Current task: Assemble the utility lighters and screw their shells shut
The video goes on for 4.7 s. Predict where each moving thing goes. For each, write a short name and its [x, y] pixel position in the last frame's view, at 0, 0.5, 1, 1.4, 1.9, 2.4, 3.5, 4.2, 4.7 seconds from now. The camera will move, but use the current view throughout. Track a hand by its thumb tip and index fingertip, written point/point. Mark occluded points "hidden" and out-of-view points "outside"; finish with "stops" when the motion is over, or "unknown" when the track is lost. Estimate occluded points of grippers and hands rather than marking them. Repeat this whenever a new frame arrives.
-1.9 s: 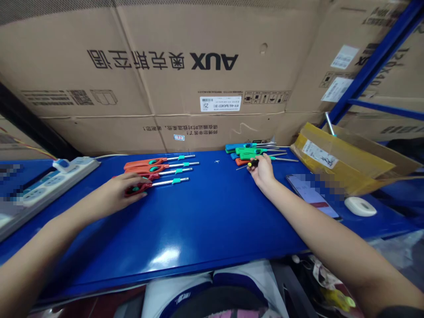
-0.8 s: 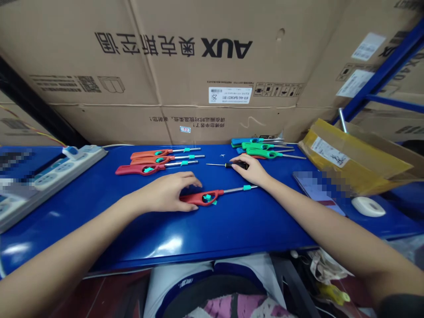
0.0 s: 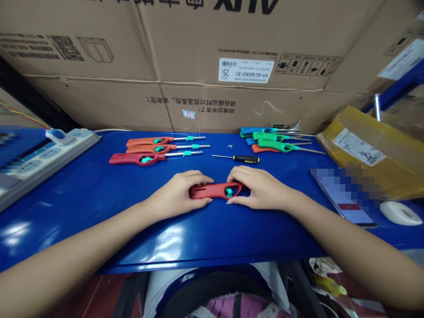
red lighter shell half: [215, 190] [213, 179] [212, 175] stops
teal plastic trigger: [229, 192] [232, 197] [232, 199] [232, 182] hidden hidden [239, 174] [230, 192] [240, 175]
metal nozzle tube with igniter wires: hidden hidden hidden hidden [236, 190] hidden [242, 175] stops
left hand: [209, 199]/[214, 183] [213, 201]/[214, 166] [205, 178]/[211, 172] [211, 188]/[212, 178] [215, 198]/[216, 195] [214, 195]/[219, 191] [212, 208]/[215, 196] [209, 206]/[212, 196] [209, 205]/[212, 196]
right hand: [227, 204]/[231, 188] [232, 173]/[233, 179] [229, 197]/[233, 192] [230, 186]/[230, 184] [228, 196]/[225, 188] [227, 193]/[227, 194] [242, 175]/[245, 178] [238, 195]/[240, 196] [248, 177]/[248, 177]

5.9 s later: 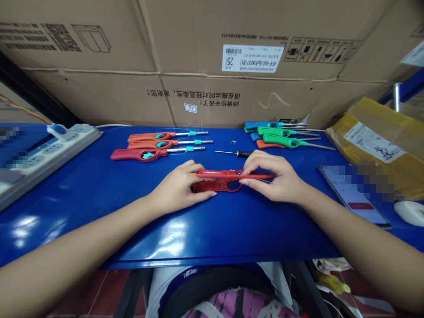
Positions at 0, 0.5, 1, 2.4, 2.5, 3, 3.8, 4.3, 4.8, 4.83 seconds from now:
red lighter shell half: [232, 175] [219, 201] [224, 204] [218, 207] [217, 207] [217, 207] [220, 203] stops
teal plastic trigger: hidden [251, 169] hidden [232, 200] stops
metal nozzle tube with igniter wires: [247, 172] [247, 172] [247, 172] [247, 172] [247, 172] [247, 172] [252, 176] [261, 182] [258, 195] [258, 195]
left hand: [214, 193]/[215, 182] [215, 191]/[215, 177] [214, 208]/[214, 203] [212, 223]/[208, 208] [212, 219]/[206, 207] [211, 218]/[208, 206] [208, 213]/[210, 203] [207, 207]/[209, 198] [216, 200]/[215, 193] [215, 200]/[216, 192]
right hand: [241, 181]/[245, 179] [235, 210]/[238, 205] [251, 168]/[257, 168] [246, 200]/[247, 206] [246, 200]/[247, 207] [247, 203]/[247, 209] [257, 178]/[257, 173] [256, 184]/[258, 182] [257, 201]/[255, 199] [257, 201]/[255, 200]

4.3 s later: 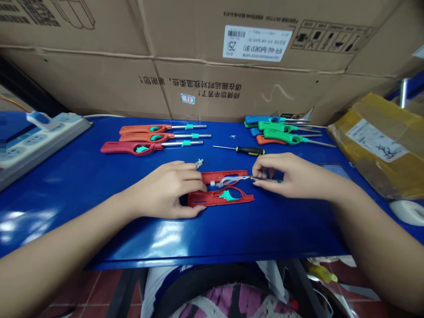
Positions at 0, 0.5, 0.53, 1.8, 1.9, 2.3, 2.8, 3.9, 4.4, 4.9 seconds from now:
teal plastic trigger: [228, 196] [228, 196] [228, 196] [230, 193] [231, 189] [232, 180] [232, 180] [232, 180] [232, 180] [232, 184]
metal nozzle tube with igniter wires: [261, 179] [257, 193] [257, 194] [242, 201] [242, 200] [244, 196] [255, 200] [254, 200] [251, 203] [249, 205]
left hand: [204, 205]/[205, 195] [213, 198]/[213, 190] [212, 198]/[214, 189] [212, 205]/[219, 202] [213, 204]/[219, 201] [214, 198]/[223, 196] [214, 196]/[224, 194] [215, 195]/[223, 191] [214, 198]/[226, 189] [218, 196]/[223, 189]
right hand: [255, 182]/[257, 180] [256, 199]/[254, 198] [256, 199]/[253, 198] [243, 198]/[242, 203] [244, 195]/[244, 199] [247, 190]/[250, 190] [259, 205]/[263, 203] [241, 188]/[248, 188] [242, 187]/[246, 191] [239, 193]/[244, 192]

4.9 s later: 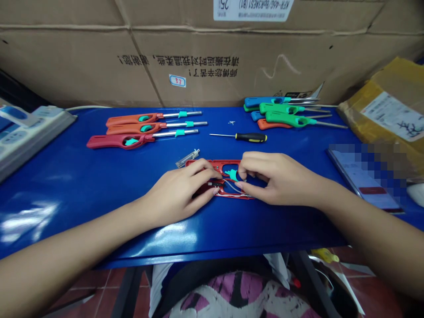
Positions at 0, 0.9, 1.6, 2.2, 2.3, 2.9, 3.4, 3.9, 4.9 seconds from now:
teal plastic trigger: [231, 175] [231, 174] [231, 175] [235, 171] [235, 170] [228, 187] [227, 188] [227, 190] [227, 186]
metal nozzle tube with igniter wires: [251, 197] [253, 195] [258, 197] [262, 199] [262, 198] [255, 195] stops
left hand: [217, 189]/[222, 181] [212, 188]/[216, 183] [220, 204]/[220, 183] [214, 195]/[219, 192] [213, 194]/[219, 191] [211, 186]/[218, 183] [212, 186]/[218, 184] stops
right hand: [239, 185]/[245, 184] [242, 200]/[240, 205] [241, 180]/[244, 177] [246, 175]/[247, 178] [246, 178]/[248, 181] [241, 193]/[244, 196] stops

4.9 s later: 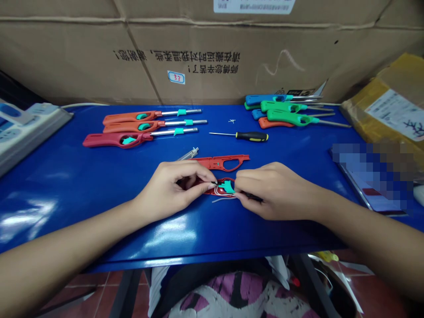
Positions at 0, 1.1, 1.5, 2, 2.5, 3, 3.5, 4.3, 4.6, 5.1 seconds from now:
left hand: [213, 185]/[214, 184] [212, 181]/[214, 182] [216, 198]/[222, 182] [207, 197]/[220, 186] [209, 198]/[220, 186] [212, 200]/[223, 189] [212, 200]/[227, 184] [212, 196]/[223, 186] stops
right hand: [240, 194]/[245, 198] [238, 192]/[243, 197] [243, 194]/[247, 201] [242, 195]/[248, 202] [241, 197]/[247, 202] [244, 197]/[248, 203] [246, 197]/[253, 203] [244, 191]/[246, 198] [243, 190]/[245, 197] [239, 193]/[242, 196]

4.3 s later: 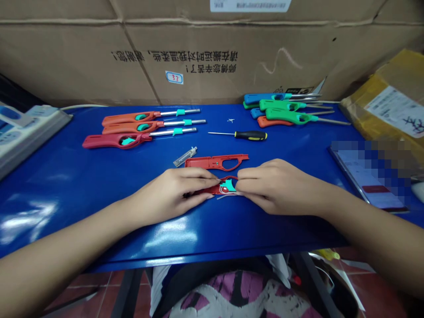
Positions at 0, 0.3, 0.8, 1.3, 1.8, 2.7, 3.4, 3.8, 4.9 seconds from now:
red lighter shell half: [217, 188] [218, 188] [217, 188] [218, 189] [217, 189] [211, 188] [207, 192] [207, 191] [215, 184]
metal nozzle tube with igniter wires: [254, 194] [257, 191] [255, 191] [255, 190] [254, 189] hidden [257, 175] [257, 176] [259, 179]
left hand: [211, 196]/[222, 186] [212, 195]/[223, 188] [212, 196]/[223, 187] [211, 196]/[223, 186] [212, 197]/[223, 190] [217, 196]/[225, 182] [216, 197]/[219, 188] [213, 194]/[213, 191] [212, 196]/[217, 192]
right hand: [243, 190]/[245, 197] [242, 189]/[244, 196] [238, 192]/[241, 195] [240, 191]/[245, 196] [237, 190]/[243, 195] [232, 193]/[237, 187] [230, 194]/[225, 195] [228, 195]/[224, 194] [229, 193]/[230, 191]

